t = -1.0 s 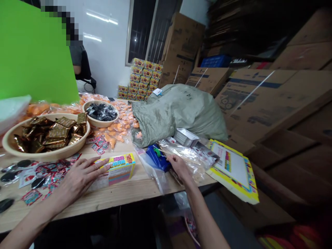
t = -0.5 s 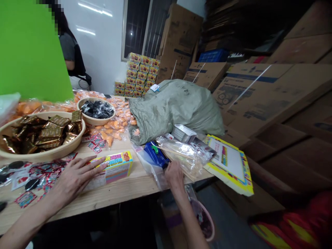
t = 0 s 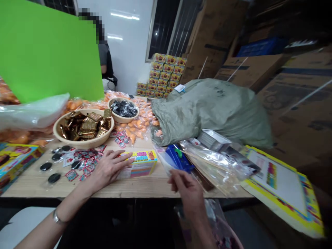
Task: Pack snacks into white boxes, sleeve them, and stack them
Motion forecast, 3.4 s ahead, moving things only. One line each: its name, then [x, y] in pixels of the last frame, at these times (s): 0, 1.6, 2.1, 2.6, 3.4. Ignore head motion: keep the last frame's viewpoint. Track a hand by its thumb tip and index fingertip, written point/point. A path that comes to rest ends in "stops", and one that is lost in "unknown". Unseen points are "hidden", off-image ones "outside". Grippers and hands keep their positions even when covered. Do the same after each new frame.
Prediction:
colorful printed snack box: [135, 164] [119, 166] outside outside outside
white folding box with yellow flaps: [34, 225] [34, 225] [34, 225] [34, 225] outside
left hand: [124, 165]/[134, 160] [101, 175]/[103, 154] [5, 173]/[18, 159] [64, 226]/[57, 213] outside

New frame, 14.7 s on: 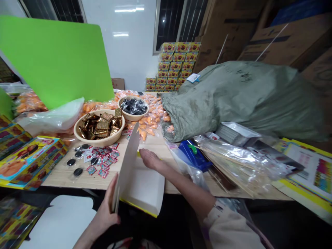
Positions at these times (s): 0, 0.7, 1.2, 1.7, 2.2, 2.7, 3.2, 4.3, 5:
white folding box with yellow flaps: [137, 180] [139, 179] [131, 180] [144, 172] [159, 157] [150, 155] stops
black disc in clear wrapper: hidden hidden hidden [76, 171] hidden hidden hidden [64, 170] [118, 163]
right hand: [145, 157]/[139, 156] [158, 160]/[155, 161] [157, 164]/[150, 160] [166, 172]/[165, 166] [170, 176]/[169, 171] [151, 170]/[151, 161] [89, 162]/[85, 161] [93, 162]/[89, 162] [133, 163]/[137, 157]

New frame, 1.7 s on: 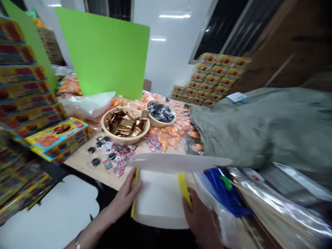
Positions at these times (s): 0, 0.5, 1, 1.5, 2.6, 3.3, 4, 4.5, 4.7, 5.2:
white folding box with yellow flaps: [162, 188] [178, 175] [177, 174] stops
black disc in clear wrapper: [95, 163] hidden hidden hidden [85, 157] [141, 170] [151, 177] [151, 178] stops
small red patterned sachet: hidden hidden hidden hidden hidden [157, 178] [147, 192] stops
wooden sticks in a thin clear wrapper: hidden hidden hidden hidden hidden hidden hidden hidden [281, 206] [176, 181]
left hand: [138, 181]/[134, 168] [112, 158]/[112, 154] [104, 150]/[106, 152] [104, 148]/[103, 146] [93, 157]/[93, 156] [140, 176]/[143, 174] [150, 170]/[155, 169] [152, 180]/[152, 184] [153, 177]/[156, 178] [149, 174]/[145, 162]
right hand: [186, 197]/[184, 188] [189, 202]/[187, 195] [173, 190]/[174, 180] [107, 156]/[103, 153] [111, 158]/[107, 156] [156, 177]/[159, 169] [150, 190]/[148, 183] [267, 201]/[256, 201] [284, 198]/[276, 200] [181, 181]/[174, 178]

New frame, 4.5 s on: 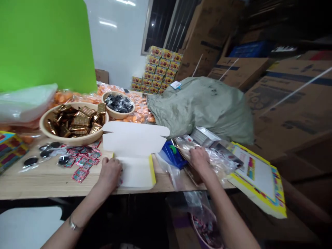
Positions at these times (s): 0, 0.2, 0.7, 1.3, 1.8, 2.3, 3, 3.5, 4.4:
white folding box with yellow flaps: [134, 156] [134, 156] [134, 156] [134, 156] [134, 156] [134, 156] [134, 156] [130, 158] [127, 163]
wooden sticks in a thin clear wrapper: hidden [198, 153] [136, 162] [127, 162] [122, 162] [123, 164] [133, 166] [119, 169] [119, 169]
gold foil snack packet: hidden hidden hidden hidden hidden hidden [119, 170] [101, 178] [101, 178]
left hand: [119, 170]/[120, 174] [119, 167]/[122, 168] [113, 166]/[109, 156] [104, 161]/[104, 152] [111, 175]/[113, 165] [82, 122]/[83, 119] [119, 165]/[119, 160] [110, 163]/[107, 154] [104, 173]/[101, 159]
right hand: [192, 153]/[189, 155] [199, 147]/[197, 150] [139, 160]/[134, 161] [132, 163]/[125, 165] [132, 163]/[127, 165] [129, 170]/[125, 171] [146, 170]/[141, 173] [188, 160]/[183, 157] [150, 165]/[148, 161]

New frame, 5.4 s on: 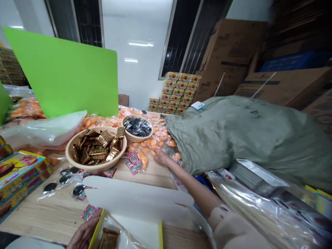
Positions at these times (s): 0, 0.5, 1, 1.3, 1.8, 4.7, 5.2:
white folding box with yellow flaps: [139, 216] [135, 218] [134, 220] [139, 203] stops
orange snacks in clear wrap: hidden hidden hidden [172, 223] [162, 222] [140, 224] [140, 224]

